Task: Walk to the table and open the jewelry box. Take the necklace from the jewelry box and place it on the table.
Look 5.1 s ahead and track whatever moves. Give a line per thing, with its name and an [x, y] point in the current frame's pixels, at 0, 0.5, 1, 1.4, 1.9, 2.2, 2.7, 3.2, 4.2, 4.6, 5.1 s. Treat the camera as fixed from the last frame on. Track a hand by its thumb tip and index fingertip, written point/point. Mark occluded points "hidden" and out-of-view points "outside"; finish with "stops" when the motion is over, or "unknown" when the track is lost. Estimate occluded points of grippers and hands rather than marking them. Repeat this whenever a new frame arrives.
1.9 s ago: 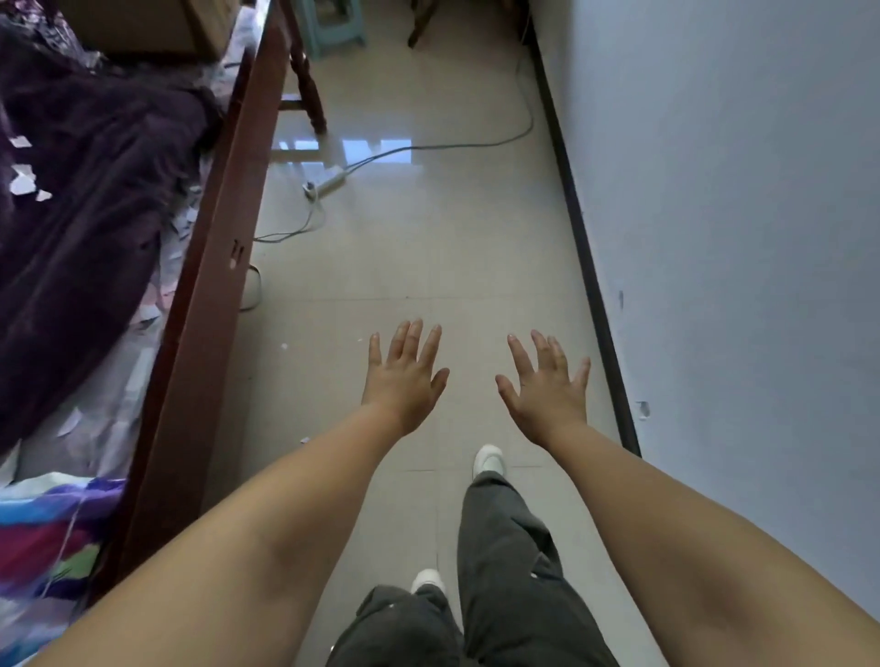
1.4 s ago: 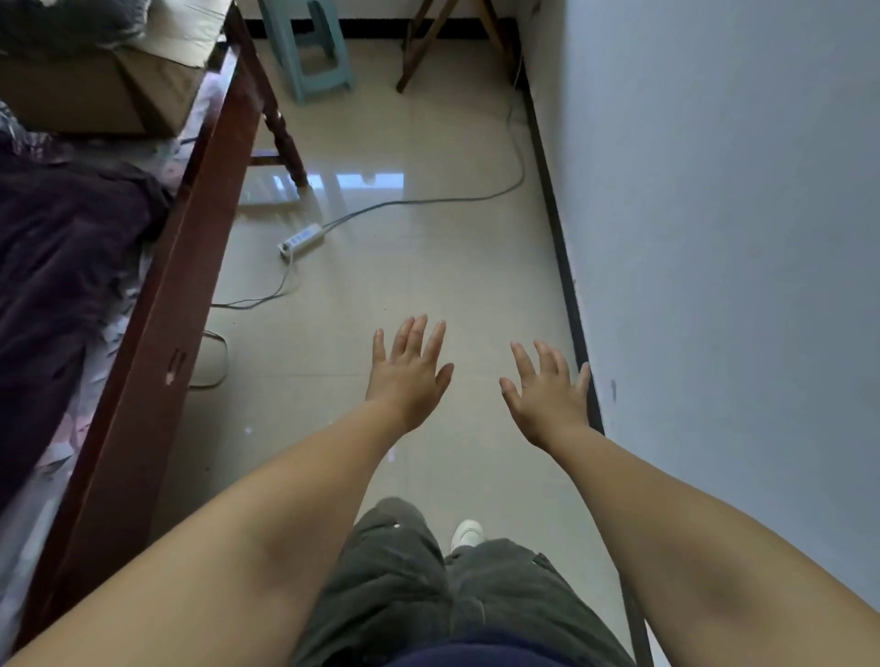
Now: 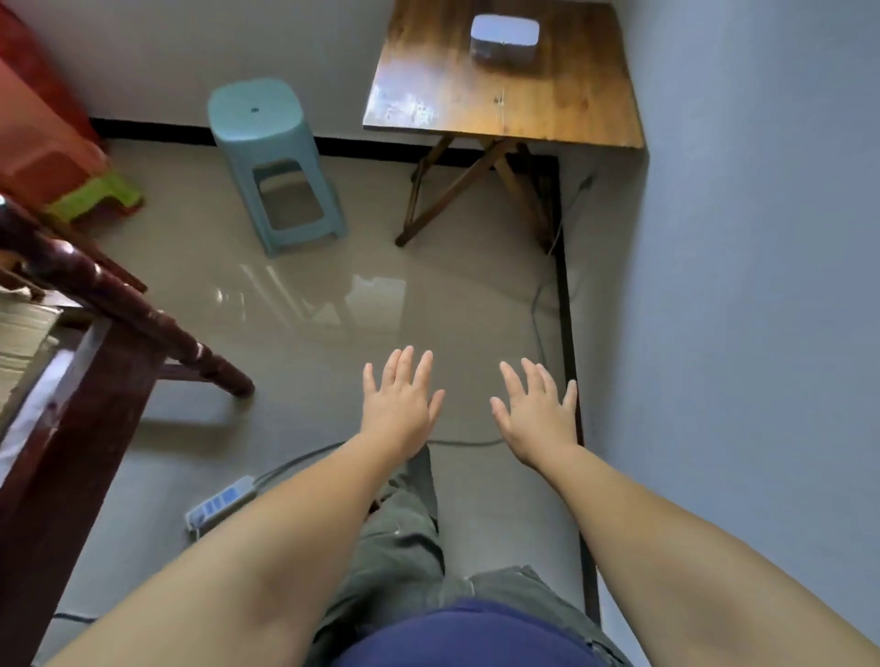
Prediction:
clear jewelry box with white hinged lid: [505, 33] [505, 33] [505, 33] [505, 33] [505, 24] [507, 1] outside outside stops
silver necklace with round pale pendant: hidden hidden hidden hidden hidden [485, 30] [485, 30] [473, 26] [445, 17] [437, 25] [438, 44]
left hand: [438, 384]/[425, 346] [452, 170]/[445, 146] [474, 76]/[463, 63] [476, 43]/[466, 35] [476, 35]/[470, 38] [475, 38]/[474, 37] [474, 44]/[471, 43] [475, 42]/[471, 43] [438, 18]/[439, 27] [419, 11]/[414, 16] [439, 42]/[439, 49]
right hand: [497, 395]/[507, 360] [504, 179]/[517, 164] [521, 77]/[527, 71] [504, 58]/[509, 46] [504, 54]/[506, 41] outside outside [482, 43]/[482, 43] [452, 40]/[450, 40] [459, 74]/[457, 75] [437, 91]/[440, 96]

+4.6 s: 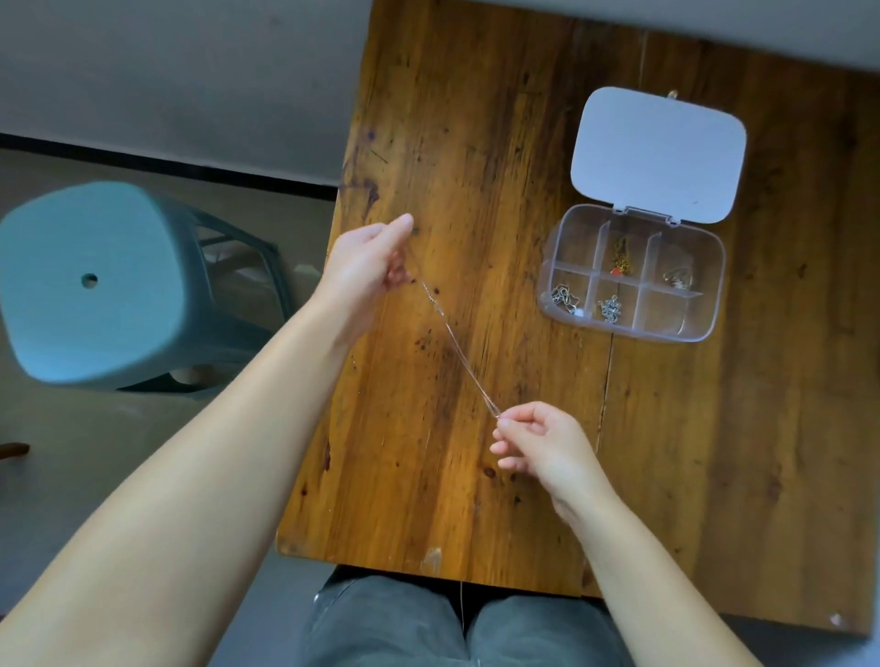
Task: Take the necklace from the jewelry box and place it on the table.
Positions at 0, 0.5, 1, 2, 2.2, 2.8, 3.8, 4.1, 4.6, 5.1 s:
silver necklace with round pale pendant: [457, 344] [453, 345] [469, 320] stops
gold necklace with red pendant: [620, 260] [620, 260] [620, 260] [613, 240] [611, 236] [678, 264] [502, 326] [478, 326] [529, 365] [542, 393]
left hand: [411, 221]/[394, 254] [461, 254]/[459, 259] [559, 295]/[555, 269] [568, 309]/[553, 298] [568, 308]/[554, 296] [653, 282]/[655, 249] [555, 297]/[530, 317] [531, 279]/[509, 296] [550, 305]/[523, 312] [545, 327]/[546, 315]
right hand: [501, 420]/[495, 418] [445, 422]/[452, 439] [646, 273]/[617, 254] [621, 248]/[620, 222] [607, 241]/[619, 216] [682, 254]/[681, 252] [503, 360]/[512, 335] [459, 342]/[468, 318] [527, 412]/[523, 406] [553, 446]/[538, 432]

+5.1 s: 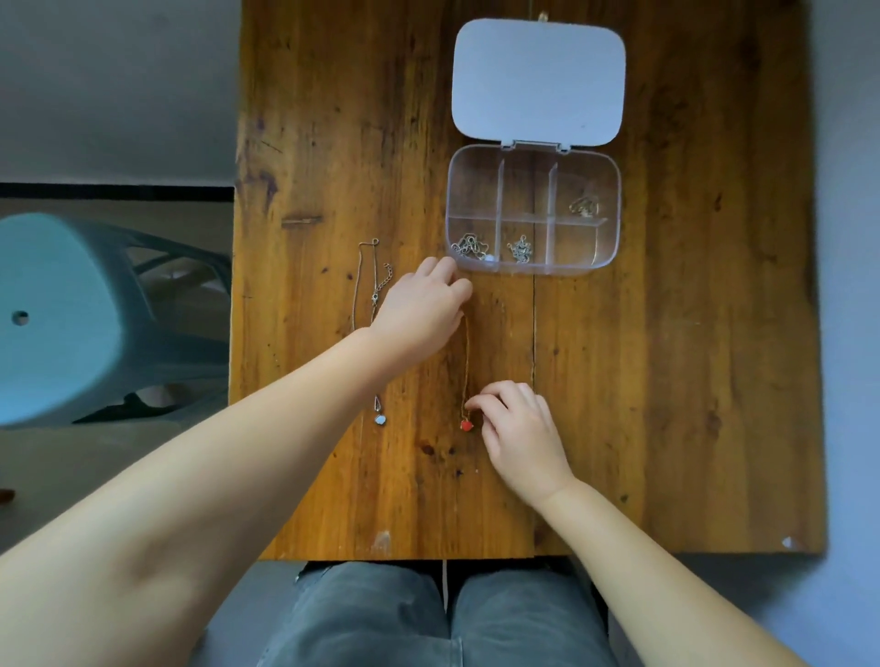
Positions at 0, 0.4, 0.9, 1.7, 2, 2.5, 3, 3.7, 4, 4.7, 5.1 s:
thin necklace with white flower pendant: [584, 208] [578, 211] [586, 214] [554, 355] [529, 365] [519, 377] stops
silver necklace with round white pendant: [473, 248] [473, 248] [473, 248] [473, 248] [473, 248] [473, 248] [467, 253] [634, 293] [609, 374] [596, 367] [596, 367]
left hand: [461, 298]/[463, 287] [474, 253]/[469, 247] [476, 250]/[469, 247] [530, 284]/[497, 307] [530, 283]/[520, 298] [469, 278]/[468, 248] [458, 256]/[459, 250] [575, 269]/[564, 292] [610, 313]/[599, 326] [536, 271]/[546, 247] [480, 244]/[482, 247]
right hand: [487, 416]/[471, 405] [606, 194]/[586, 184] [588, 208]/[581, 207] [574, 397]/[579, 392] [524, 425]/[523, 418] [540, 288]/[518, 281] [483, 261]/[468, 259] [696, 313]/[694, 301] [601, 442]/[599, 435] [601, 297]/[586, 291] [531, 259]/[510, 256]

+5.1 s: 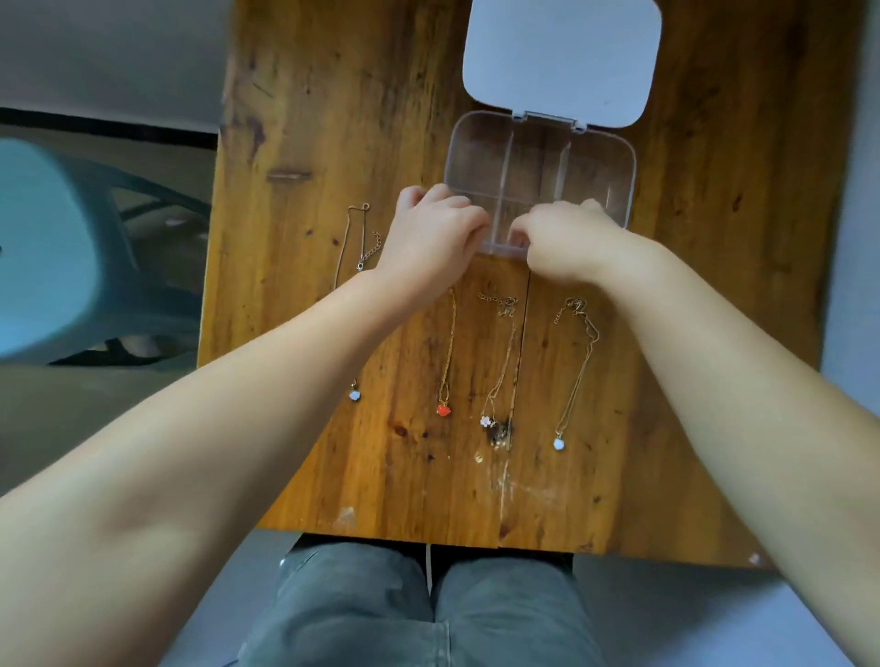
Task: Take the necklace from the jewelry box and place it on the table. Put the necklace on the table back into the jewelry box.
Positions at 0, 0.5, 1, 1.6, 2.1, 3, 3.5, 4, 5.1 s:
silver necklace with round pale pendant: [353, 265] [353, 265] [353, 265] [353, 265] [353, 265] [353, 265] [350, 301] [335, 288] [473, 171]
sparkly silver chain with small pendant: hidden [533, 235] [781, 289] [830, 437] [778, 409] [683, 379] stops
left hand: [478, 220]/[480, 224] [502, 228]/[524, 202] [622, 306]/[621, 333] [657, 416]/[662, 418] [667, 456]/[656, 467] [572, 427]/[555, 409] [347, 376]/[339, 377] [337, 272]/[342, 274] [435, 178]/[441, 189]
right hand: [531, 242]/[510, 237] [539, 226]/[536, 226] outside [869, 317]/[873, 318] [764, 284]/[764, 284] [628, 285]/[615, 271] [360, 321]/[335, 316] [328, 322]/[310, 262] [503, 171]/[483, 167]

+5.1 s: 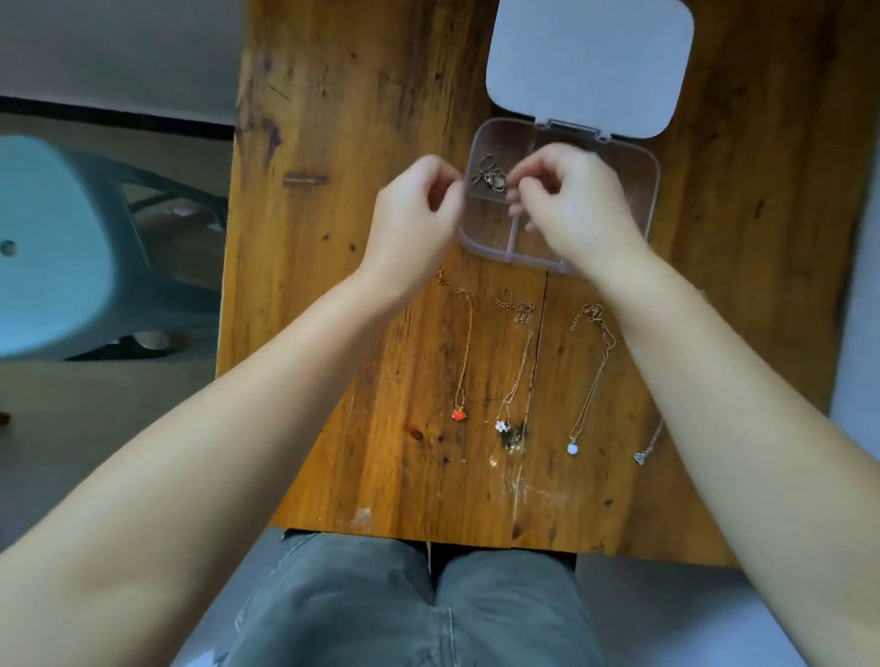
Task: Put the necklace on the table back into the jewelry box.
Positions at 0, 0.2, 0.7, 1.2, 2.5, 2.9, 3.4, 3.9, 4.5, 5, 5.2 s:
gold necklace with red pendant: [467, 341] [467, 341] [458, 342] [581, 161] [551, 184] stops
silver necklace with round white pendant: [598, 371] [598, 371] [598, 371] [598, 371] [596, 362] [669, 314] [557, 195] [494, 231] stops
sparkly silver chain with small pendant: [652, 440] [652, 440] [652, 440] [652, 440] [652, 440] [652, 440] [652, 440] [652, 440] [711, 404] [771, 388] [716, 290]
left hand: [457, 186]/[462, 197] [464, 364]/[444, 367] [443, 353]/[443, 353] [501, 190]/[501, 198] [569, 431]/[568, 416] [653, 358]/[650, 330] [474, 218]/[497, 216] [460, 213]/[477, 205] [639, 458]/[651, 419] [650, 375]/[654, 384] [591, 261]/[595, 269]
right hand: [525, 179]/[504, 174] [475, 328]/[452, 315] [460, 370]/[447, 362] [663, 122]/[656, 133] [610, 342]/[609, 351] [714, 275]/[715, 291] [621, 111]/[622, 112] [550, 196]/[545, 199] [690, 310]/[699, 308] [764, 277]/[772, 291] [713, 204]/[717, 209]

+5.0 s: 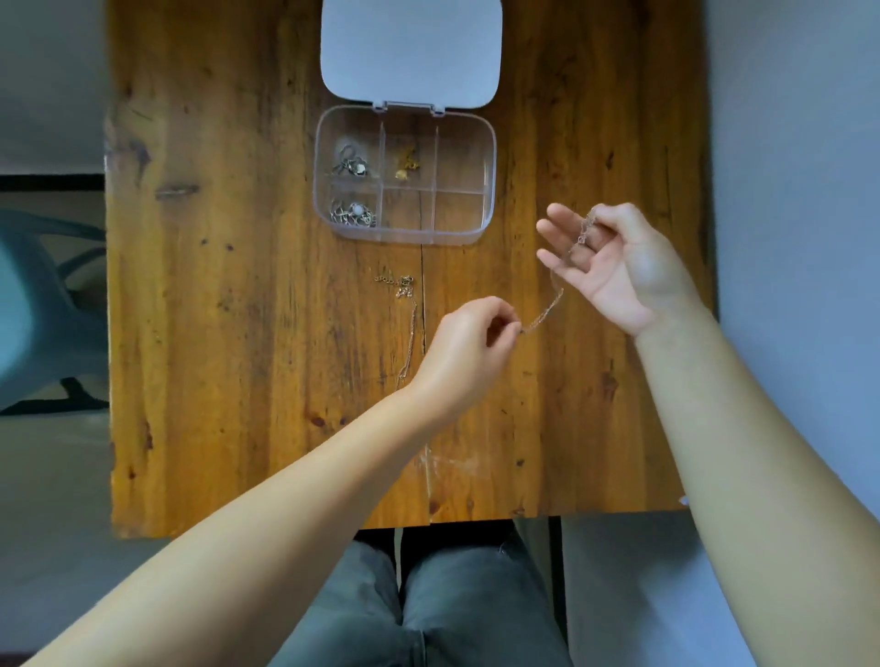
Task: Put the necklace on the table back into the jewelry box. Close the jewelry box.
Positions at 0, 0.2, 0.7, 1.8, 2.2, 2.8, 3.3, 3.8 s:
thin necklace with white flower pendant: [411, 330] [411, 330] [411, 330] [442, 338] [490, 344] [654, 332] [610, 312] [610, 312]
sparkly silver chain with small pendant: [558, 294] [472, 206] [408, 215] [417, 226] stops
left hand: [514, 323]/[518, 331] [425, 220]/[431, 227] [394, 206]/[402, 207] [401, 408]/[398, 398] [416, 406]/[417, 400] [626, 413]/[619, 405] [348, 156]/[342, 154] [317, 64]/[321, 53]
right hand: [588, 212]/[592, 222] [514, 148]/[514, 151] [420, 190]/[417, 189] [481, 276]/[476, 276] [538, 282]/[530, 276] [625, 257]/[616, 257] [585, 143]/[568, 135] [508, 69]/[501, 60]

